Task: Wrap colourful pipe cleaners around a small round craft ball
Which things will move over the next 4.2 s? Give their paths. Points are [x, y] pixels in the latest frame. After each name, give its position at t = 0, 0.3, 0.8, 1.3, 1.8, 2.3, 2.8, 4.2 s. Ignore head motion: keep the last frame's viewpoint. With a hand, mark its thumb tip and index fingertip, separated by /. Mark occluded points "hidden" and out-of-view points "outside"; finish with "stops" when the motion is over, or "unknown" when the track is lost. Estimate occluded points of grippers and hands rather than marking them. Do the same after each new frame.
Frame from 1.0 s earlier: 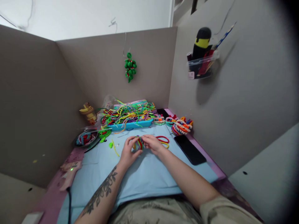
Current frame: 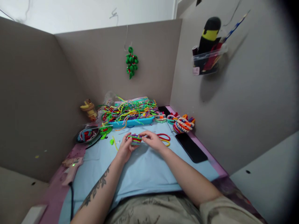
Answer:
left hand: [133, 138]/[132, 133] [137, 141]/[134, 134] [139, 143]/[135, 133] [140, 146]/[136, 133] [139, 143]/[135, 133] [138, 142]/[134, 133] [138, 142]/[134, 133] [139, 145]/[135, 133]
right hand: [141, 137]/[139, 136] [140, 139]/[140, 139] [141, 141]/[141, 142] [141, 145]/[143, 145] [140, 142]/[142, 142] [142, 139]/[141, 141] [140, 141]/[140, 141] [140, 147]/[143, 145]

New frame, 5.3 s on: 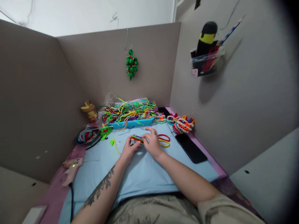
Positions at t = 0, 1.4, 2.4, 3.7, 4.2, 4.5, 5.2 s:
left hand: [140, 141]/[135, 136] [141, 147]/[140, 148] [138, 145]/[138, 147] [135, 143]/[136, 141] stops
right hand: [144, 138]/[142, 139] [140, 143]/[140, 144] [141, 144]/[140, 144] [138, 140]/[139, 143] [139, 140]/[141, 141] [139, 140]/[140, 141] [138, 142]/[140, 141]

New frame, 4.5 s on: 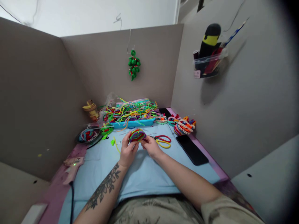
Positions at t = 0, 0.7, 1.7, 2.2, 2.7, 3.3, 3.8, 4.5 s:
left hand: [137, 144]/[138, 142] [136, 144]/[139, 142] [136, 142]/[138, 142] [137, 143]/[138, 142] [137, 143]/[138, 142] [136, 142]/[138, 142] [141, 146]/[134, 132] [139, 143]/[134, 134]

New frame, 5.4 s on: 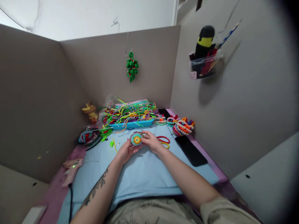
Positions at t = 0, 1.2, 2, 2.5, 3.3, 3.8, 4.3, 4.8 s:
left hand: [132, 138]/[137, 139] [136, 144]/[136, 143] [136, 145]/[132, 143] [136, 145]/[132, 142] [136, 145]/[132, 141] [135, 142]/[135, 146] [134, 141]/[135, 144] [135, 144]/[134, 146]
right hand: [141, 139]/[142, 133] [137, 155]/[134, 137] [136, 156]/[133, 138] [135, 151]/[136, 136] [135, 151]/[137, 135] [137, 153]/[134, 138] [139, 149]/[136, 137] [137, 149]/[139, 132]

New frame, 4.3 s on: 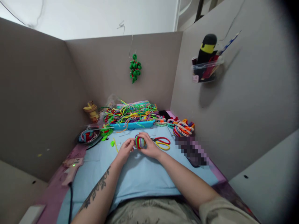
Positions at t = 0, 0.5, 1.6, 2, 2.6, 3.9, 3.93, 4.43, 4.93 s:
multicoloured woven pipe cleaner bowl: [140, 142] [141, 140] [130, 132] [130, 134] [129, 138] [76, 118] [76, 118] [75, 121] [88, 120]
long neon yellow pipe cleaner: hidden hidden hidden [132, 112] [130, 95] [95, 109] [96, 110] [100, 112] [113, 115]
orange pipe cleaner: hidden hidden hidden hidden [135, 101] [113, 133] [113, 133] [111, 135] [121, 105]
left hand: [136, 141]/[137, 144] [137, 144]/[135, 146] [131, 133]/[130, 126] unknown
right hand: [140, 149]/[137, 137] [139, 149]/[141, 132] [135, 139]/[134, 138] [137, 111]/[135, 113] [137, 98]/[137, 100] [132, 117]/[133, 118] [132, 117]/[132, 118] [120, 138]/[119, 137] [133, 113]/[132, 114]

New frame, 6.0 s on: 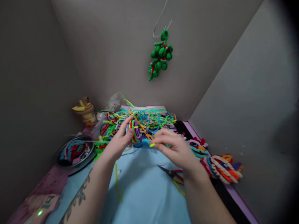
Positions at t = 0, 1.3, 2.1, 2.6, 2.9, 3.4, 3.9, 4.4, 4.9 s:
multicoloured woven pipe cleaner bowl: [134, 130] [141, 132] [140, 132] [140, 131] [141, 132] [142, 132] [143, 134] stops
long neon yellow pipe cleaner: [152, 145] [160, 158] [168, 167] [168, 171] [167, 165] [169, 165] [168, 158] [170, 157] [193, 167]
left hand: [135, 129]/[134, 119] [137, 130]/[143, 128] [145, 134]/[136, 120] [147, 137]/[136, 119] [149, 138]/[138, 120] [150, 142]/[141, 121] [148, 143]/[143, 123] [147, 143]/[143, 122] [149, 146]/[143, 122]
right hand: [155, 144]/[151, 146] [149, 137]/[147, 141] [152, 136]/[153, 138] [153, 135]/[154, 140] [151, 136]/[152, 137] [149, 142]/[147, 136] [155, 144]/[148, 144] [151, 149]/[148, 143] [149, 149]/[147, 144]

